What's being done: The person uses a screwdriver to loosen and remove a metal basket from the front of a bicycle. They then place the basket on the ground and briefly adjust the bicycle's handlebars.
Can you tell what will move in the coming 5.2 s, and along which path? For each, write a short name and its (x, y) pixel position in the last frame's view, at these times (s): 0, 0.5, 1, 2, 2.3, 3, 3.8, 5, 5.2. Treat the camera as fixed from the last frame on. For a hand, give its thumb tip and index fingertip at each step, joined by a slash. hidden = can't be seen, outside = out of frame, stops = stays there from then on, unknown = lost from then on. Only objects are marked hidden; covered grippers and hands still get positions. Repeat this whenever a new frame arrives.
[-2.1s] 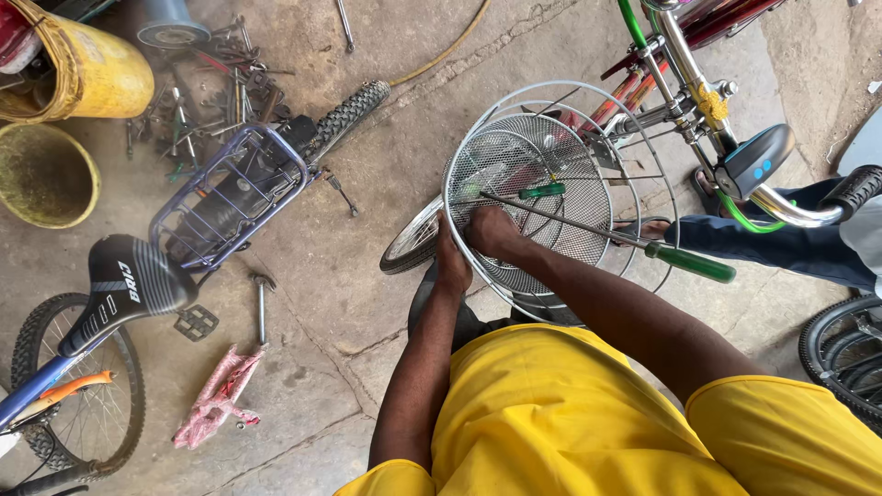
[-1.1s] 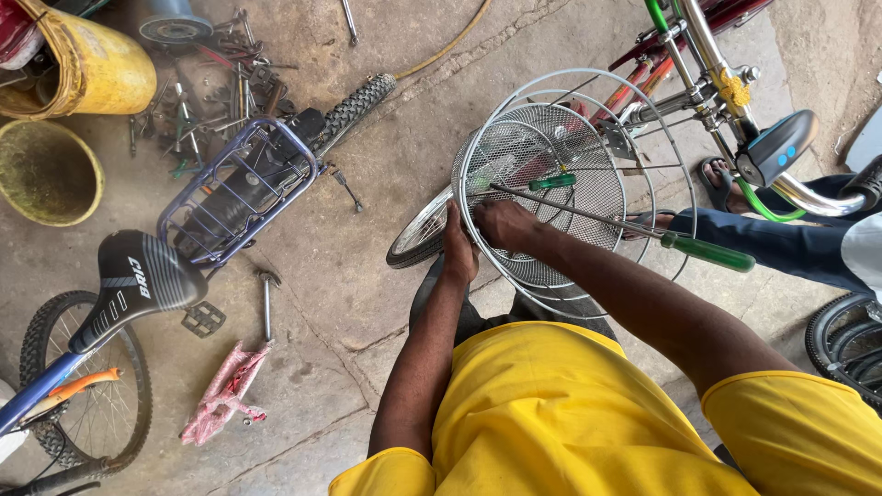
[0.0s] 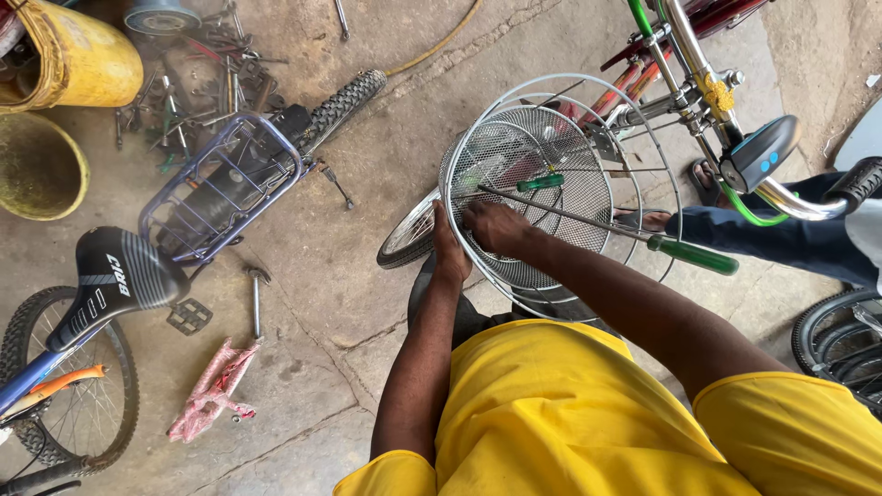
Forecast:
short green-handled screwdriver: (529, 185) (529, 185) (529, 185) (529, 185) (529, 185) (529, 185) (547, 174) (543, 241) (532, 243)
left hand: (432, 204)/(454, 198) (432, 206)/(456, 201) (433, 213)/(453, 209) (438, 213)/(463, 212) (440, 213)/(466, 211) (439, 214)/(466, 211) (437, 212)/(463, 207) (437, 210)/(454, 202) (436, 211)/(452, 200)
right hand: (470, 231)/(469, 222) (465, 222)/(473, 219) (460, 230)/(466, 222) (464, 221)/(469, 220) (470, 218)/(477, 228) (472, 222)/(480, 228) (504, 189)/(496, 187) (548, 248)/(547, 239) (534, 249)/(538, 246)

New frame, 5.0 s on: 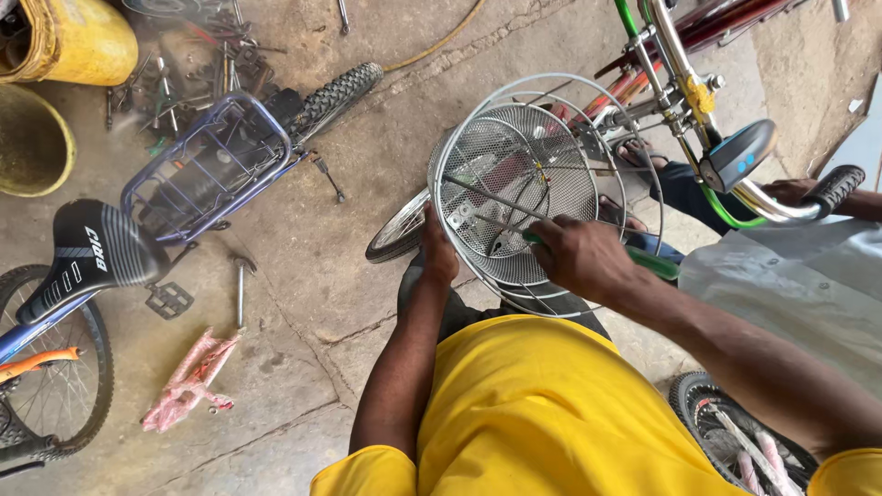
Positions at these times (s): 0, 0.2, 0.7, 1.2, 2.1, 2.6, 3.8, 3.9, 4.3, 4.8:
short green-handled screwdriver: (526, 236) (515, 237) (503, 235) (497, 237) (467, 230) (480, 223) (476, 228) (476, 230) (502, 235) (497, 231)
right hand: (532, 244)/(532, 236) (518, 245)/(522, 243) (514, 251)/(504, 234) (513, 251)/(498, 234) (478, 231)/(484, 233) (489, 241)/(496, 237) (491, 231)/(496, 230) (489, 237)/(491, 233) (510, 237)/(509, 231) (501, 238)/(503, 233)

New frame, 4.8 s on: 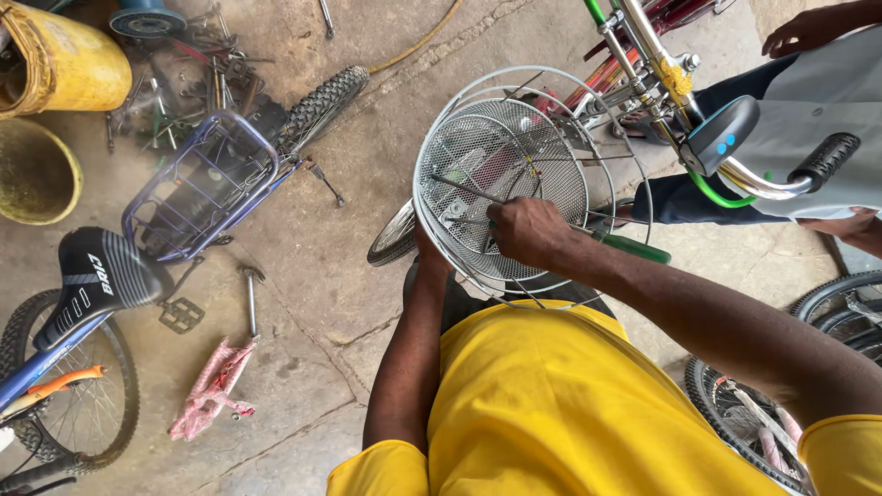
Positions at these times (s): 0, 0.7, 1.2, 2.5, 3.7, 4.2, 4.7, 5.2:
short green-handled screwdriver: (491, 223) (486, 220) (478, 231) (487, 224) (485, 239) (483, 239) (464, 238) (446, 237)
right hand: (495, 230)/(498, 224) (495, 224)/(501, 221) (489, 237)/(487, 244) (500, 228)/(502, 226) (504, 246)/(492, 240) (499, 242)/(500, 241) (486, 233)/(492, 231) (492, 236)/(491, 222)

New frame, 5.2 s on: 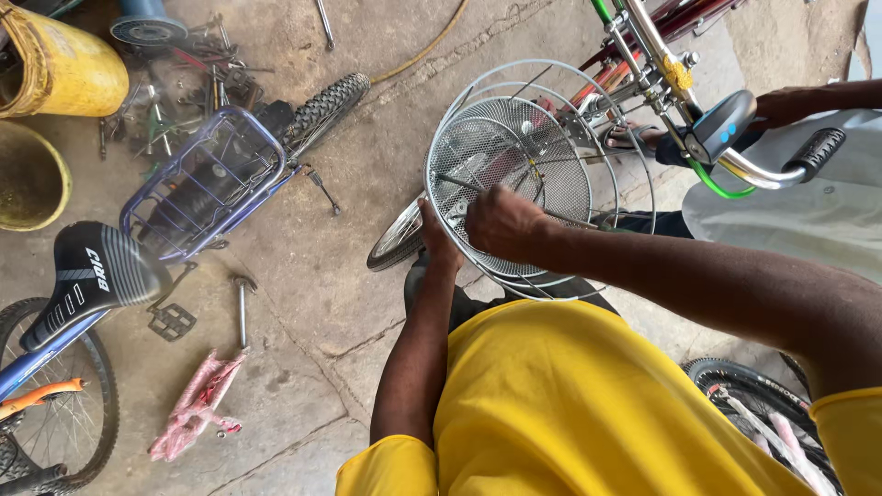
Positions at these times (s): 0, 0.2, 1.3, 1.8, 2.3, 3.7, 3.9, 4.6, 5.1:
wire bicycle basket: (532, 179) (530, 180) (537, 177) (538, 185) (539, 189) (541, 184) (544, 185) (542, 194) (539, 196)
short green-handled screwdriver: (469, 216) (479, 214) (499, 152) stops
left hand: (422, 204)/(447, 188) (423, 205)/(447, 188) (442, 206)/(443, 195) (433, 207)/(449, 199) (430, 211)/(454, 207) (429, 211)/(456, 208) (433, 211)/(455, 215) (447, 223)/(452, 215) (418, 223)/(435, 215)
right hand: (496, 233)/(495, 220) (491, 225)/(493, 218) (488, 237)/(482, 237) (460, 224)/(465, 217) (459, 226)/(462, 219) (459, 222)/(467, 219) (461, 225)/(463, 217) (455, 220)/(465, 219) (512, 222)/(506, 211)

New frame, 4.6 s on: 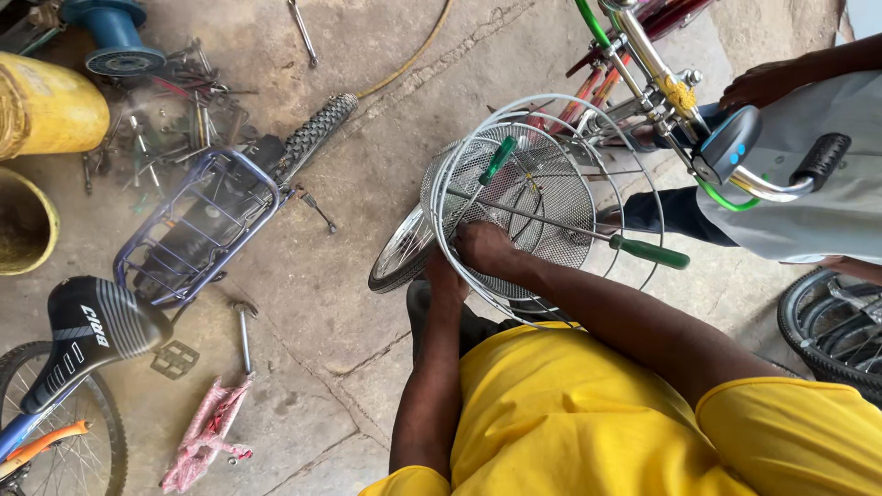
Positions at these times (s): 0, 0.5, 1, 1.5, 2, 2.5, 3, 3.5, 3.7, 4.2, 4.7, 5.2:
wire bicycle basket: (537, 207) (535, 211) (532, 202) (502, 202) (488, 218) (497, 215) (500, 222) (520, 200) (516, 205) (529, 202) (524, 196) (532, 198)
metal pliers: hidden hidden (509, 235) (601, 242) (665, 189) (614, 268) hidden hidden hidden hidden hidden hidden
left hand: (444, 242)/(449, 234) (416, 249)/(432, 238) (470, 245)/(445, 202) (422, 257)/(385, 220) (408, 262)/(393, 231) (421, 250)/(417, 232) (422, 258)/(405, 239) (404, 235)/(423, 239) (408, 232)/(427, 234) (419, 221)/(443, 220) (418, 230)/(432, 223) (425, 226)/(441, 218)
right hand: (453, 242)/(462, 239) (510, 240)/(503, 229) (516, 247)/(528, 253) (619, 273)/(610, 271) (662, 213)/(643, 186) (596, 285)/(597, 262) (481, 273)/(489, 270) (449, 241)/(446, 222) (445, 240)/(441, 223) (457, 232)/(452, 222) (454, 245)/(449, 228) (464, 241)/(466, 235)

